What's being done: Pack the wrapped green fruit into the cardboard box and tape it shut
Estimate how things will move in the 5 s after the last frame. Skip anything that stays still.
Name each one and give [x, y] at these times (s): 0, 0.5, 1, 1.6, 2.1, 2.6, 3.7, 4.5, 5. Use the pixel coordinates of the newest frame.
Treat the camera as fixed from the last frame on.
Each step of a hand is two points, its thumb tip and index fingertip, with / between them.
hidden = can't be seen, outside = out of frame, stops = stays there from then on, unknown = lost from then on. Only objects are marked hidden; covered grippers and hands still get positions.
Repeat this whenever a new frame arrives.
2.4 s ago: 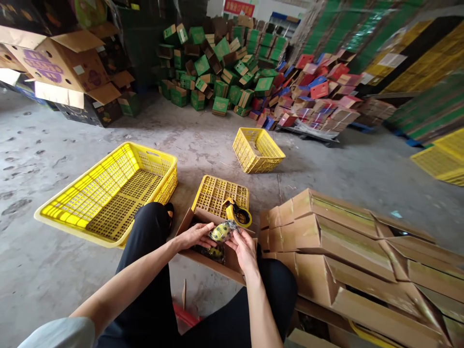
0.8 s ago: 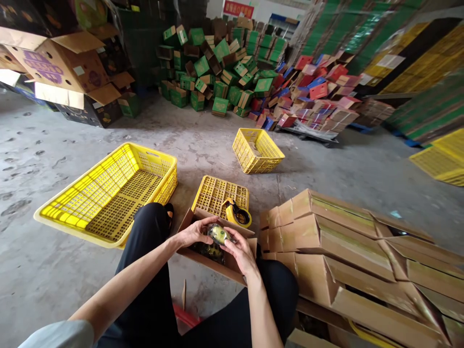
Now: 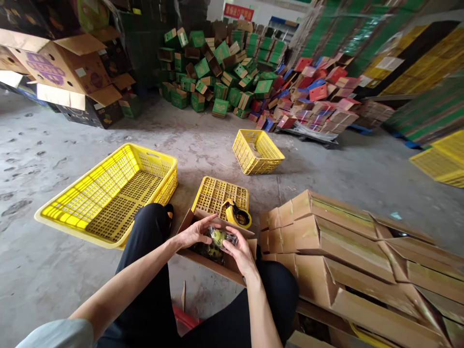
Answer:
left hand: [213, 244]/[219, 216] [214, 238]/[218, 228] [215, 237]/[219, 220] [215, 239]/[217, 225] [215, 242]/[218, 227] [216, 244]/[221, 229] [217, 246]/[220, 230] [214, 233]/[216, 222] [214, 234]/[216, 223]

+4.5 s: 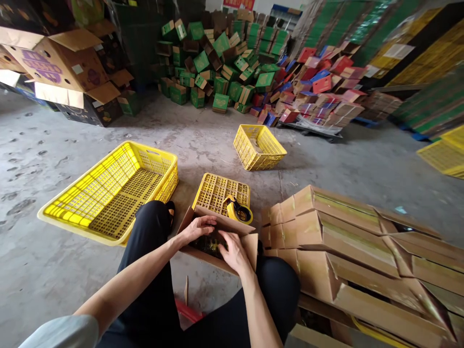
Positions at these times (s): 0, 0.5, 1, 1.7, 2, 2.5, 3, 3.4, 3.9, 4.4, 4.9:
wrapped green fruit: hidden [218, 249] [220, 238] [219, 239] [223, 233] [220, 234] [226, 231] [222, 232] [232, 246] [234, 241] hidden
wrapped green fruit: hidden hidden hidden hidden hidden hidden hidden hidden hidden [213, 247] [226, 241]
left hand: [215, 230]/[218, 219] [215, 231]/[218, 220] [213, 222]/[216, 223] [216, 241]/[221, 228] [216, 229]/[219, 225] [216, 225]/[215, 227] [218, 234]/[221, 217] [217, 233]/[220, 217] [212, 222]/[210, 216] [215, 226]/[214, 219] [218, 230]/[223, 219]
right hand: [224, 245]/[218, 233] [221, 249]/[218, 239] [231, 237]/[228, 237] [233, 232]/[230, 226] [236, 230]/[234, 227] [229, 236]/[227, 226] [226, 238]/[229, 221] [224, 238]/[224, 222] [239, 249]/[231, 240] [214, 253]/[209, 247] [228, 238]/[221, 236]

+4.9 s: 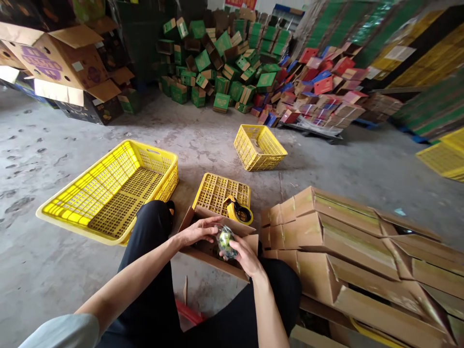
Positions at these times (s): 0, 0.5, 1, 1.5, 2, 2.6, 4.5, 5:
wrapped green fruit: [226, 242] [226, 231] [228, 232] [223, 231] [235, 244] [234, 245] hidden hidden
wrapped green fruit: hidden hidden hidden hidden hidden [206, 236] [224, 234] [226, 234]
left hand: [218, 231]/[224, 220] [218, 225]/[215, 231] [217, 232]/[222, 218] [219, 225]/[219, 231] [214, 217]/[215, 220] [212, 212]/[215, 215] [219, 238]/[224, 225] [217, 219]/[222, 224]
right hand: [229, 239]/[222, 237] [233, 235]/[230, 230] [236, 230]/[232, 232] [235, 231]/[230, 242] [239, 233]/[244, 248] [204, 238]/[202, 225] [240, 233]/[232, 223] [239, 232]/[233, 234]

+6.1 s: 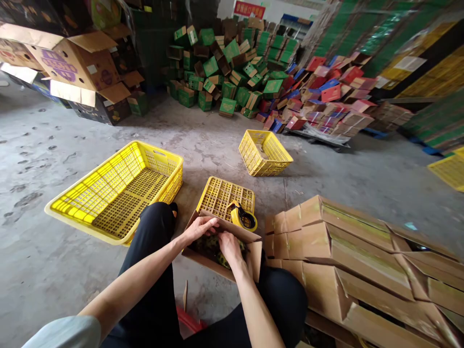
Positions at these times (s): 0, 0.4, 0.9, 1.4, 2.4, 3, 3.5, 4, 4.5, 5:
wrapped green fruit: [213, 241] [230, 241] [229, 246] [231, 243] [236, 241] [232, 244] [232, 246] [234, 246] hidden hidden
wrapped green fruit: hidden hidden hidden hidden hidden hidden hidden hidden [223, 250] [220, 232]
left hand: [218, 219]/[220, 223] [223, 234]/[228, 228] [223, 252]/[229, 237] [223, 237]/[228, 231] [223, 236]/[228, 226] [224, 245]/[227, 233] [217, 225]/[220, 215] [217, 223]/[220, 213] [221, 232]/[222, 237] [218, 219]/[217, 225]
right hand: [218, 234]/[215, 237] [240, 244]/[237, 239] [238, 246]/[236, 241] [241, 247]/[239, 246] [246, 245]/[244, 241] [239, 247]/[241, 235] [239, 253]/[232, 247] [195, 234]/[198, 233] [230, 244]/[227, 242] [238, 241]/[237, 242]

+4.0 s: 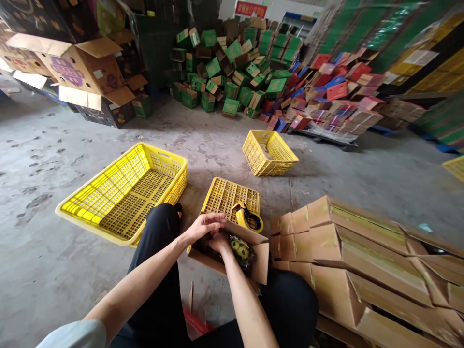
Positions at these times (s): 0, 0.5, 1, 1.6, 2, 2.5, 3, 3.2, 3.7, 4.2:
wrapped green fruit: hidden [229, 252] [226, 234] [234, 236] [234, 240] [234, 240] [235, 242] [235, 242] [234, 246] [235, 239]
left hand: [223, 225]/[225, 215] [228, 234]/[228, 239] [224, 221]/[222, 227] [224, 220]/[224, 226] [225, 225]/[226, 230] [230, 237]/[225, 229] [229, 236]/[227, 231] [229, 236]/[228, 230] [229, 236]/[233, 237] [229, 244]/[229, 231]
right hand: [201, 236]/[203, 234] [237, 247]/[234, 244] [245, 243]/[243, 244] [249, 242]/[248, 244] [246, 249]/[247, 252] [242, 244]/[239, 237] [242, 244]/[241, 234] [244, 245]/[242, 234] [245, 246]/[241, 238] [246, 244]/[242, 232]

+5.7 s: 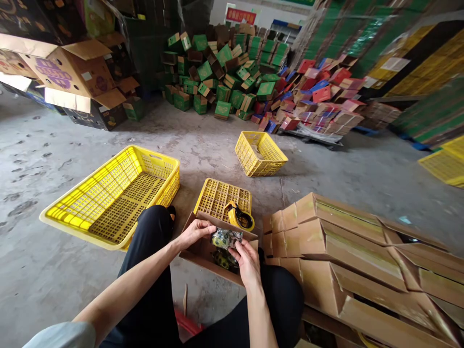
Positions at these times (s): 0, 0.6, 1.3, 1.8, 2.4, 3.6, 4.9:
left hand: [216, 228]/[213, 235] [216, 224]/[217, 226] [216, 225]/[217, 227] [217, 228]/[217, 229] [219, 235]/[219, 234] [217, 237]/[213, 242] [216, 241]/[216, 238]
right hand: [237, 241]/[235, 241] [225, 249]/[230, 240] [231, 253]/[229, 245] [229, 255]/[225, 238] unknown

